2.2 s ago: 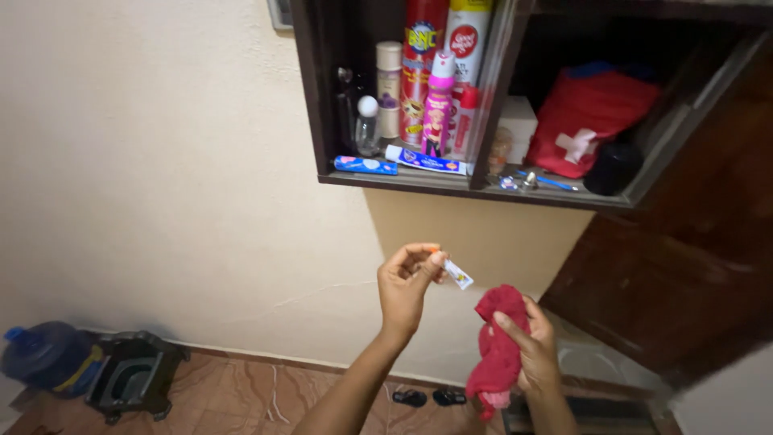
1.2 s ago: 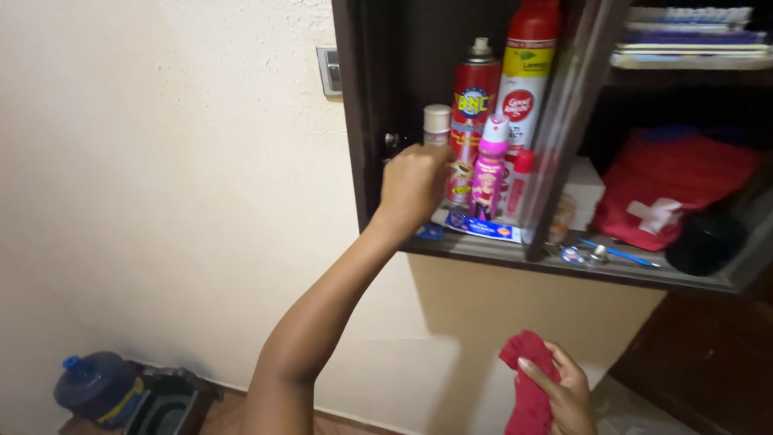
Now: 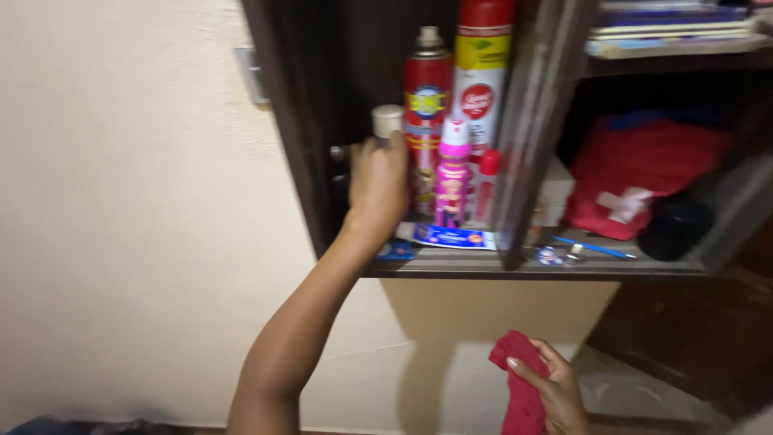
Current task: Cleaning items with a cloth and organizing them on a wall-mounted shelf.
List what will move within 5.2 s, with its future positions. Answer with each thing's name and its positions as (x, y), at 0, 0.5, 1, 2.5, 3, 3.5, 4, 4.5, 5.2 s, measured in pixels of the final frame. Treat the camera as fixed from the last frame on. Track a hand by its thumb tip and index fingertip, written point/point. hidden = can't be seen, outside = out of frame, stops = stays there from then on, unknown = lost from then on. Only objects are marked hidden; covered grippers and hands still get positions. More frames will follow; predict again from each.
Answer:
red cloth: (521, 382) (578, 361) (675, 325) (699, 337) (651, 350) (649, 368) (667, 357) (727, 340) (726, 362)
thin blue pen-like tool: (594, 248) (594, 248) (594, 248) (670, 259) (678, 274) (634, 255) (658, 305) (664, 331) (676, 306)
left hand: (393, 164)/(394, 145) (552, 276)/(564, 262) (597, 258)/(594, 248) (681, 242)/(693, 229) (689, 278)/(688, 269) (637, 244)/(641, 234) (677, 301)/(670, 291) (662, 342)/(660, 329) (667, 313)/(693, 289)
right hand: (512, 362)/(514, 341) (589, 331)/(590, 313) (680, 299)/(697, 282) (772, 319)/(746, 292) (718, 306)/(702, 277) (685, 325)/(678, 306) (730, 328)/(719, 297) outside outside

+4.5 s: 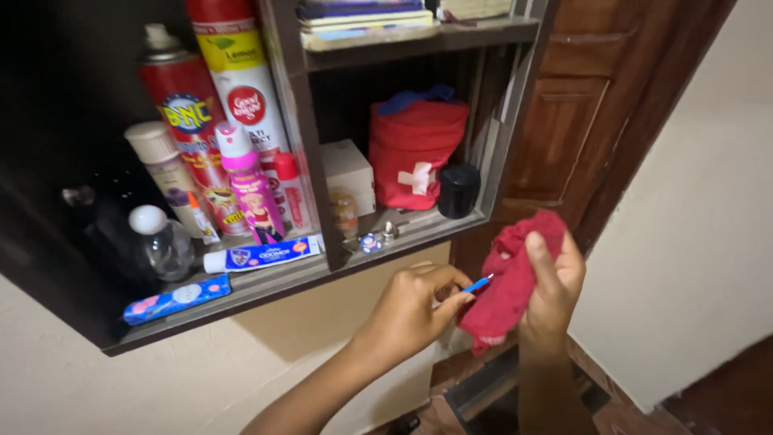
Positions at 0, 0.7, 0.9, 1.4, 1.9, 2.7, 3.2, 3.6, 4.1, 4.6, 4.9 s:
red cloth: (512, 280) (520, 295) (523, 298) (535, 304) (534, 296) (524, 300) (514, 304) (485, 309) (473, 322) (466, 294) (444, 318)
thin blue pen-like tool: (476, 286) (477, 263) (485, 247) (500, 215) (509, 211) (503, 204) hidden hidden hidden hidden hidden
small silver metal knob: (390, 231) (390, 231) (390, 231) (390, 231) (390, 231) (390, 231) (390, 231) (401, 228) (412, 261) (429, 276) (430, 289)
left hand: (470, 300)/(467, 289) (468, 275)/(478, 249) (477, 251)/(485, 235) (505, 238)/(512, 226) (504, 251)/(521, 220) (512, 234)/(509, 209) (498, 243)/(493, 224) (423, 227)/(406, 214) (404, 249)/(421, 245) (426, 276)/(425, 265) (432, 290)/(428, 278)
right hand: (531, 236)/(529, 223) (542, 260)/(547, 248) (539, 266)/(543, 254) (549, 272)/(553, 262) (545, 265)/(546, 253) (533, 268)/(533, 256) (523, 272)/(525, 260) (492, 276)/(492, 265) (479, 287)/(478, 276) (469, 282)/(481, 249) (439, 298)/(443, 274)

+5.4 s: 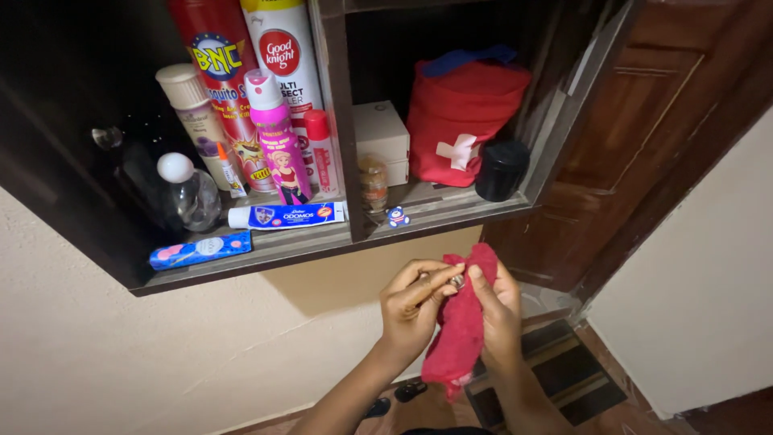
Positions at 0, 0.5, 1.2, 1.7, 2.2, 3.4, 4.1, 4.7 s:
red cloth: (460, 320) (461, 319) (483, 303) (496, 303) (505, 305) (475, 305) (510, 201) (481, 213)
small silver metal knob: (457, 280) (459, 286) (474, 283) (494, 265) hidden (409, 182) stops
left hand: (451, 283)/(459, 265) (455, 290)/(435, 235) (471, 295)/(476, 265) (491, 281)/(493, 267) (436, 182)/(441, 167) (432, 256)/(420, 208) (430, 253)/(415, 208) (398, 236)/(397, 211)
right hand: (479, 269)/(469, 254) (456, 291)/(457, 273) (491, 273)/(499, 266) (526, 261)/(516, 253) (535, 261)/(528, 256) (492, 266)/(489, 257) (447, 207)/(447, 183) (454, 204)/(444, 182)

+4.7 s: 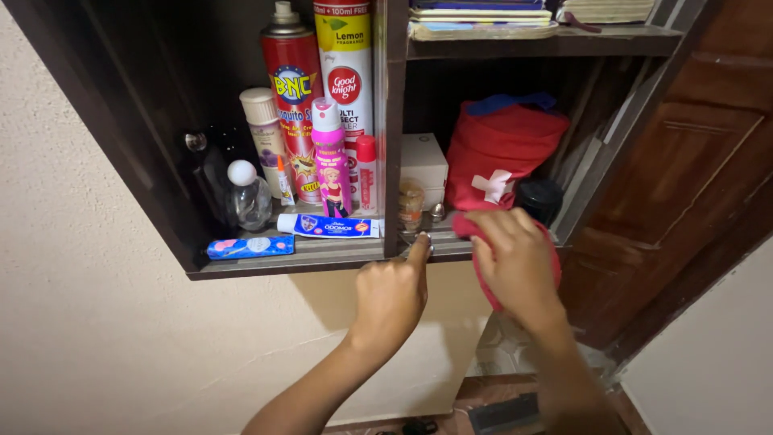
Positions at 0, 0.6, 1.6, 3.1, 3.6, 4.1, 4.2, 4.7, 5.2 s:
red cloth: (501, 248) (501, 263) (328, 268) (417, 293) (585, 203) (580, 184) (580, 184) (565, 182) (577, 119)
small blue and white cartoon charm: (423, 243) (409, 250) (408, 238) stops
left hand: (420, 262)/(421, 238) (413, 263)/(405, 248) (221, 289)/(215, 271) (406, 286)/(404, 252) (463, 117)/(490, 21) (465, 37)/outside outside (456, 14)/(452, 14) (452, 10)/(463, 6)
right hand: (476, 237)/(468, 215) (486, 259)/(472, 236) (329, 287)/(325, 262) (420, 303)/(440, 256) (480, 119)/(563, 12) (476, 107)/(536, 10) (474, 109)/(529, 17) (484, 112)/(541, 39) (612, 55)/outside

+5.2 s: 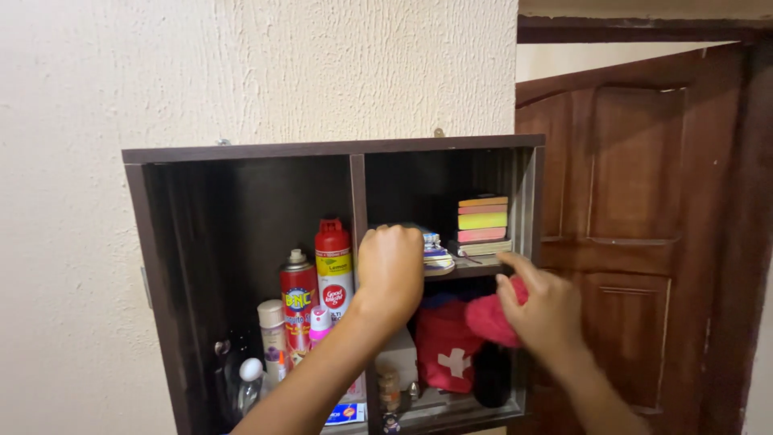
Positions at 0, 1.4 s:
red cloth: (493, 317) (517, 334)
left hand: (401, 258)/(408, 255) (468, 256)/(464, 201)

